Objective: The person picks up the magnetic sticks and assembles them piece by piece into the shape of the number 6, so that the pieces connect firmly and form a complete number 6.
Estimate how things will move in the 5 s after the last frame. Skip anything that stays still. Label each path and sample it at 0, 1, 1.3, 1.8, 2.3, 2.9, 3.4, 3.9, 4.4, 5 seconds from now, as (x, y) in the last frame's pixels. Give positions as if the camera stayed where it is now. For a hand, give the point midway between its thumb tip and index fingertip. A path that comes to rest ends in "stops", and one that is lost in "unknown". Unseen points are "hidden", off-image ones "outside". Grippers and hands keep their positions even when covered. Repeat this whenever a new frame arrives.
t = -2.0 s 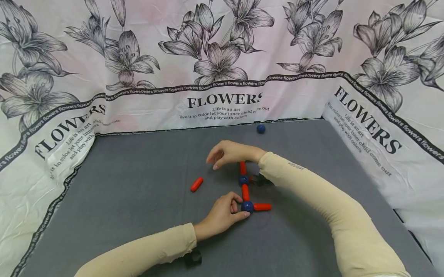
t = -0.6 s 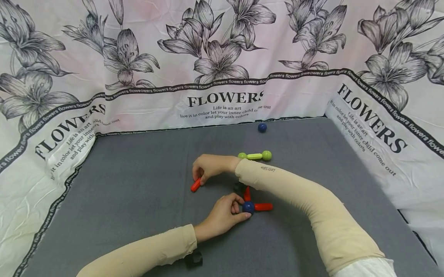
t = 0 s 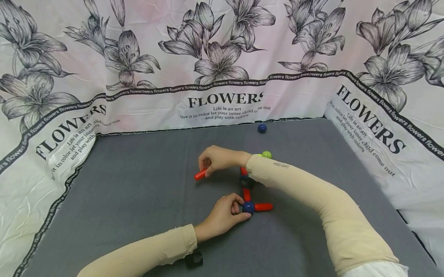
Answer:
red magnetic stick: (201, 175) (243, 158) (259, 158) (276, 166) (279, 184) (275, 192) stops
left hand: (250, 208) (249, 204) (248, 190) (265, 177) (272, 177) stops
right hand: (207, 174) (246, 159) (262, 159) (278, 167) (282, 184) (278, 192) stops

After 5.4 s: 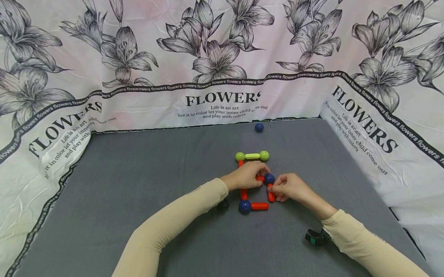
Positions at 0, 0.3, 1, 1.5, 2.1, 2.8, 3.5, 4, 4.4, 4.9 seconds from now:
blue magnetic ball: (259, 127) (259, 127) (259, 127) (259, 127) (259, 127) (259, 129) (265, 141) (273, 167) (278, 190) (278, 205)
left hand: (268, 177) (268, 178) (265, 182) (259, 205) (256, 207) stops
right hand: (273, 189) (273, 190) (273, 190) (285, 162) (265, 124) (260, 128) (266, 139) (275, 167) (280, 191) (280, 204)

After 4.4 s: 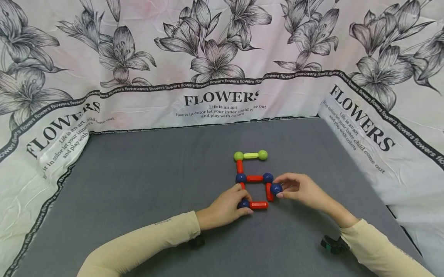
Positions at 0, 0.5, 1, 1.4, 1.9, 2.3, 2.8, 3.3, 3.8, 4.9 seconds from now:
blue magnetic ball: (276, 189) (276, 204) (275, 206) (275, 206) (275, 207) (274, 206) stops
left hand: (255, 208) (256, 208) (256, 208) (256, 207) (270, 187) (273, 189) (273, 185) (273, 185) (269, 174) (244, 155)
right hand: (278, 190) (278, 203) stops

